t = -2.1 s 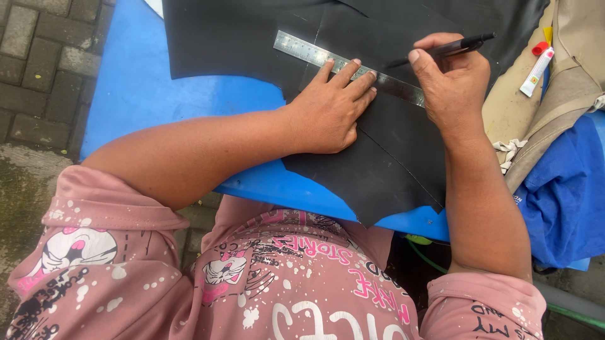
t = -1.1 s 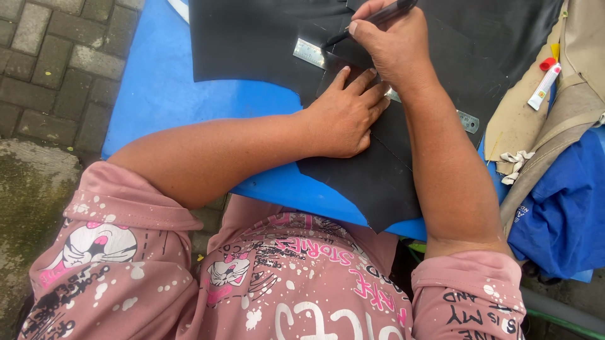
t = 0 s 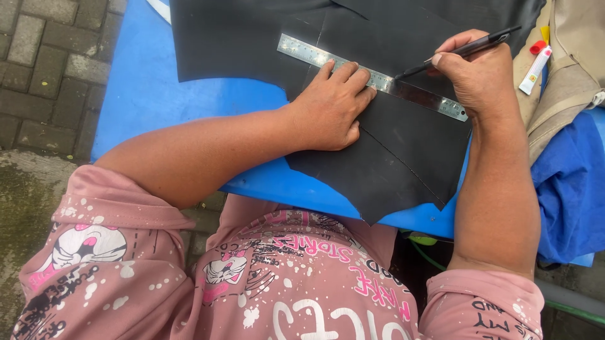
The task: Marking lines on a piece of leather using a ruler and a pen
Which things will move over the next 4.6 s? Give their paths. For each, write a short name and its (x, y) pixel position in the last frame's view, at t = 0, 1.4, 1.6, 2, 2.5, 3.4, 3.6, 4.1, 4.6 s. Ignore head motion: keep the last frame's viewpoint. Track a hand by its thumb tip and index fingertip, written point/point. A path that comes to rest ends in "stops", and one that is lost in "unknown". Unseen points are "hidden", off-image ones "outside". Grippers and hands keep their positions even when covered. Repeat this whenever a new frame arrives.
black pen: (458, 53) (408, 97) (391, 103) (363, 107) (462, 119) (521, 99) (524, 94) (509, 66) (436, 65)
left hand: (360, 123)/(374, 88) (343, 88)/(373, 50) (342, 60)/(365, 34) (340, 49)/(362, 28) (345, 64)/(366, 40) (350, 96)/(363, 82) (351, 98)/(364, 81) (354, 99)/(365, 81) (361, 126)/(341, 84)
right hand: (435, 58)/(436, 55) (387, 96)/(394, 87) (370, 98)/(372, 92) (349, 114)/(348, 96) (453, 121)/(442, 114) (480, 109)/(479, 114) (485, 99)/(485, 104) (476, 80)/(477, 86) (403, 62)/(409, 59)

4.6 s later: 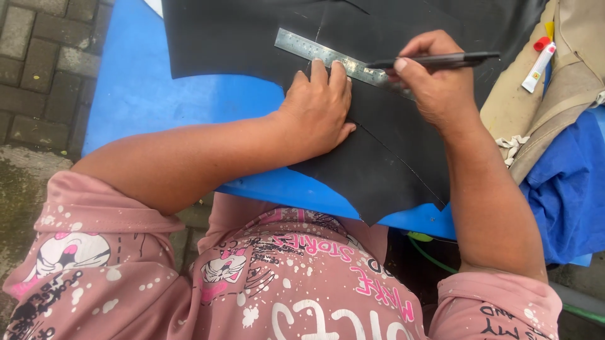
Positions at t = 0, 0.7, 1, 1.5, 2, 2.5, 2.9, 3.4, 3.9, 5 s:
black pen: (433, 61) (337, 4) (350, 9) (393, 19) (476, 57) (528, 85) (524, 91) (493, 88) (444, 77) (440, 92)
left hand: (355, 125)/(334, 81) (356, 126)/(340, 75) (356, 126)/(341, 72) (356, 126)/(342, 70) (358, 125)/(345, 71) (360, 120)/(337, 79) (360, 119)/(337, 77) (361, 118)/(333, 79) (358, 117)/(346, 70) (344, 113)/(350, 55)
right hand: (399, 59)/(404, 55) (312, 14)/(321, 12) (325, 19)/(335, 13) (364, 28)/(375, 22) (444, 64)/(456, 59) (498, 95)/(506, 88) (499, 102)/(505, 96) (472, 107)/(472, 102) (417, 85)/(423, 82) (414, 89)/(415, 89)

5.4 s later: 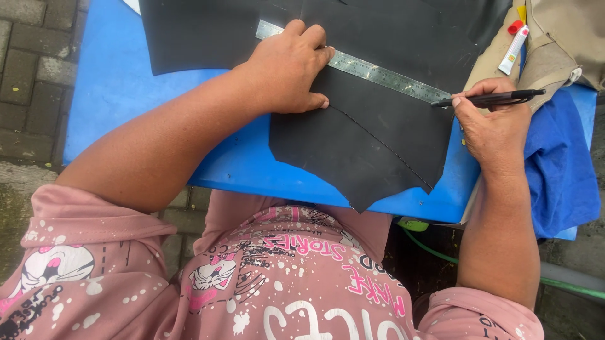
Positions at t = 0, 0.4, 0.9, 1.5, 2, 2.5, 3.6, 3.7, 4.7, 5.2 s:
black pen: (488, 99) (506, 96) (494, 63) (319, 1) outside (312, 2) (415, 38) (448, 50) (509, 84) (497, 84)
left hand: (329, 106)/(331, 48) (329, 104)/(331, 49) (341, 115)/(320, 70) (342, 132)/(322, 73) (342, 132)/(324, 76) (342, 131)/(323, 62) (346, 128)/(316, 61) (345, 128)/(317, 61) (339, 114)/(309, 82) (302, 58)/(303, 67)
right hand: (459, 95)/(468, 99) (474, 96)/(485, 95) (471, 73)/(476, 67) (293, 12)/(300, 2) (285, 7)/(291, 2) (288, 15)/(292, 9) (388, 48)/(397, 45) (420, 58)/(428, 55) (487, 93)/(489, 91) (466, 90)/(473, 90)

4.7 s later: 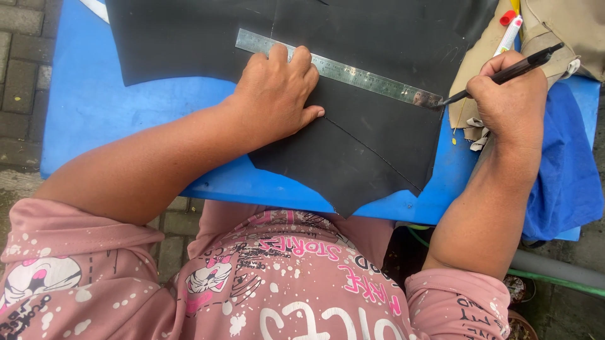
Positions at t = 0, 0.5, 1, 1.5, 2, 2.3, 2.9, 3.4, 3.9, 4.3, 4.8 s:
black pen: (500, 76) (486, 77) (424, 80) (440, 83) (481, 82) (488, 80) (516, 66) (338, 46) (262, 34) (286, 44) (418, 70)
left hand: (325, 113)/(293, 81) (286, 57)/(287, 67) (301, 52)/(287, 64) (292, 47)/(288, 65) (284, 48)/(286, 67) (278, 51)/(285, 68) (286, 47)/(286, 68) (338, 143)/(328, 80) (336, 141)/(333, 84) (335, 142)/(332, 80) (334, 126)/(328, 67)
right hand: (478, 87)/(480, 84) (455, 85)/(463, 84) (390, 77)/(400, 69) (411, 83)/(412, 80) (451, 88)/(450, 83) (455, 87)/(458, 84) (488, 60)/(493, 57) (316, 47)/(313, 35) (249, 38)/(244, 41) (274, 49)/(267, 48) (399, 72)/(391, 71)

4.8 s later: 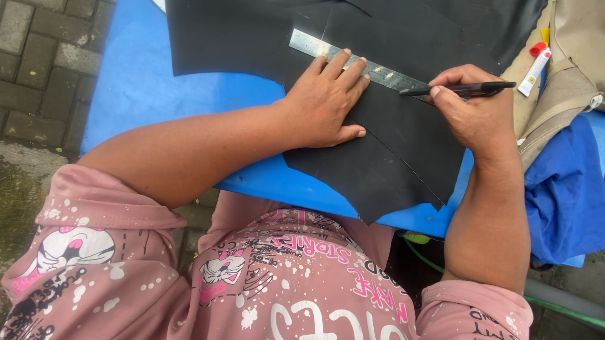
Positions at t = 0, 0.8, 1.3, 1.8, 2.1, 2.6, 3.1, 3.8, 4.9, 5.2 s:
black pen: (458, 90) (513, 95) (532, 96) (550, 94) (455, 57) (348, 9) (416, 34) (534, 90) (538, 94) (532, 98)
right hand: (438, 89)/(430, 87) (484, 95)/(482, 100) (509, 101)/(505, 101) (519, 90)/(518, 93) (425, 60)/(431, 49) (329, 18)/(326, 18) (394, 39)/(393, 38) (511, 93)/(507, 89) (515, 100)/(512, 97) (511, 106)/(508, 103)

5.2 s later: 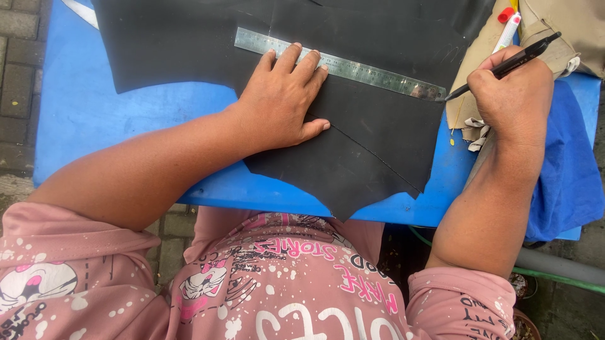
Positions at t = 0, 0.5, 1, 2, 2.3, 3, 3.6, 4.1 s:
black pen: (502, 68) (483, 69) (496, 70) outside (251, 9) (307, 32) (437, 66) (458, 67)
left hand: (329, 126)/(322, 67) (329, 126)/(322, 66) (329, 126)/(321, 65) (333, 124)/(322, 66) (332, 123)/(322, 71) (335, 136)/(334, 90) (332, 132)/(332, 73) (327, 132)/(333, 77)
right hand: (481, 78)/(479, 76) (461, 82)/(452, 82) (477, 83)/(466, 81) (255, 4)/(252, 4) (240, 21)/(236, 23) (290, 45)/(285, 46) (413, 72)/(409, 70) (437, 78)/(430, 76)

